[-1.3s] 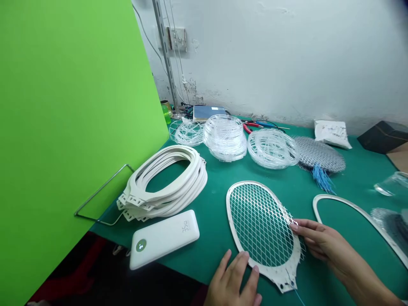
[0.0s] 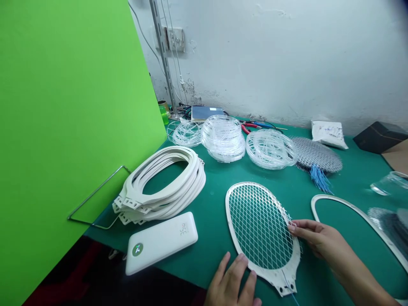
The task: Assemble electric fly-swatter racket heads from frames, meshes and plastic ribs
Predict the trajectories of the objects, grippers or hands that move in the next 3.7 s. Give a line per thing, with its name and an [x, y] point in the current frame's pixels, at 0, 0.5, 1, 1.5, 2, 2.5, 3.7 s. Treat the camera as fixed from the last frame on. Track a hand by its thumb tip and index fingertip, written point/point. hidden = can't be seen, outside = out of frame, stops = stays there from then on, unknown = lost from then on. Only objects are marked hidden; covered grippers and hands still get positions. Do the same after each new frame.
oval metal mesh with blue wire: [263, 227] [257, 223] [254, 221] [255, 223] [255, 222] [265, 219] [265, 219]
left hand: [257, 297]/[255, 276] [259, 294]/[257, 275] [260, 294]/[259, 273] [258, 296]/[267, 271] [261, 297]/[265, 274] [279, 286]/[286, 267] [273, 286]/[287, 276]
right hand: [286, 225]/[290, 227] [280, 223]/[283, 222] [280, 216]/[288, 209] [282, 225]/[274, 216] [264, 250]/[251, 223] [293, 267]/[286, 258] [306, 301]/[291, 299]

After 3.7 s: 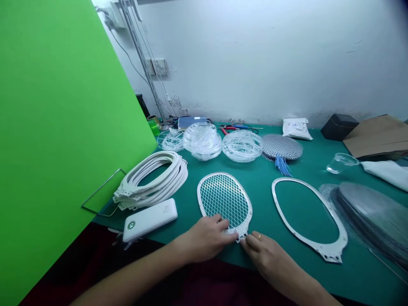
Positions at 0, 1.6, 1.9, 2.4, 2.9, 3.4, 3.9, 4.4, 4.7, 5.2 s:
oval metal mesh with blue wire: hidden [279, 142] [279, 143] [281, 139] [284, 139] [281, 140] [284, 139] [286, 138] [292, 136] [386, 169]
left hand: [227, 242]/[238, 234] [260, 212]/[262, 205] [280, 170]/[273, 172] [282, 147]/[280, 143] [276, 129]/[274, 124] [278, 151]/[276, 146] [276, 152]/[275, 148] [281, 139]/[283, 133] [285, 125]/[289, 119] [328, 205]/[307, 158]
right hand: [247, 247]/[242, 251] [285, 146]/[287, 148] [298, 146]/[299, 148] [330, 153]/[314, 160] [337, 163]/[319, 169] [332, 163]/[314, 171] [329, 166]/[312, 173] [320, 169]/[309, 177] [327, 168]/[313, 171] [400, 185]/[392, 177]

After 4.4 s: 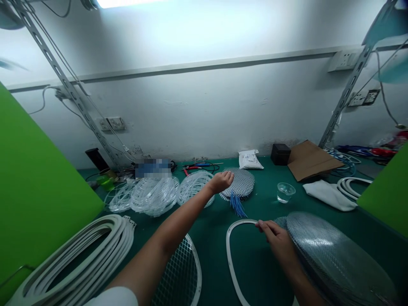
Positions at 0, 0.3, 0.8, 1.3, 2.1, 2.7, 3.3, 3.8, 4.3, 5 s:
oval metal mesh with blue wire: [237, 181] [236, 182] [293, 225] outside [261, 280] [265, 280] [262, 279] [259, 279] [264, 286] outside
left hand: [232, 183]/[233, 176] [227, 174]/[230, 167] [251, 291]/[226, 226] outside outside outside outside outside outside outside
right hand: [259, 221]/[256, 228] [263, 219]/[259, 220] [302, 248]/[302, 231] outside/[285, 296] [269, 259]/[269, 254] [274, 259]/[274, 250] unknown

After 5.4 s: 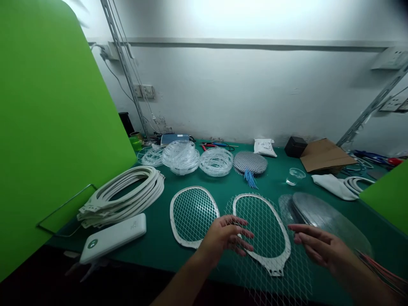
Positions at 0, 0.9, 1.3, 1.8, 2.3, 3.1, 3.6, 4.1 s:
oval metal mesh with blue wire: [268, 251] [274, 237] [274, 236] [267, 233] [267, 234] [259, 227] [257, 220] [257, 220]
left hand: [244, 228]/[247, 225] [258, 269]/[254, 252] [258, 272]/[254, 253] [254, 269]/[255, 254] [256, 273]/[259, 257] [264, 274]/[265, 259] [268, 274]/[276, 258] [270, 275]/[278, 260]
right hand: [296, 232]/[286, 228] [279, 216]/[281, 222] [279, 218]/[281, 224] [273, 219]/[278, 226] [276, 220]/[281, 220] [259, 238]/[253, 223] [283, 282]/[279, 275] [287, 281]/[282, 271]

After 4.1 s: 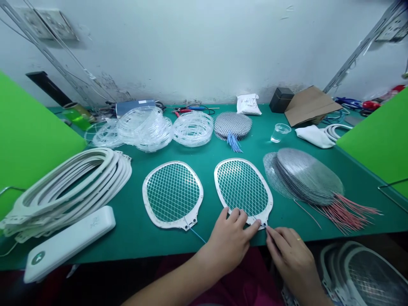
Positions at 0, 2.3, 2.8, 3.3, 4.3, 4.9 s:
clear plastic oval rib insert: hidden hidden hidden [130, 135] [147, 219] [157, 211]
left hand: [253, 237]/[261, 221] [185, 222]/[187, 208] [159, 209]/[163, 202] [148, 217]/[154, 213] [102, 217]/[130, 210] [116, 210]/[131, 216]

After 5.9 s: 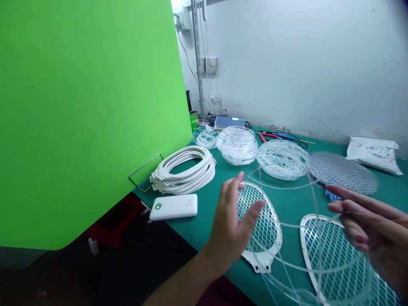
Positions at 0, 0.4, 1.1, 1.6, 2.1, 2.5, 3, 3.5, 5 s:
clear plastic oval rib insert: [303, 242] [259, 229] [255, 223] [253, 223] [253, 223] [253, 223] [249, 218] [249, 217] [254, 219]
left hand: [264, 209]/[251, 182] [231, 191]/[230, 190] [227, 189]/[230, 187] [226, 192]/[228, 189] [224, 194]/[227, 191] [228, 195]/[230, 184] [255, 267]/[258, 265] [253, 266]/[262, 264] [251, 219]/[243, 192]
right hand: [343, 208]/[326, 189] [274, 199]/[276, 190] [263, 194]/[255, 186] [263, 196]/[255, 186] [263, 196]/[255, 187] [262, 197]/[255, 187] [260, 256]/[245, 229] [266, 256]/[250, 246] [244, 213]/[241, 188]

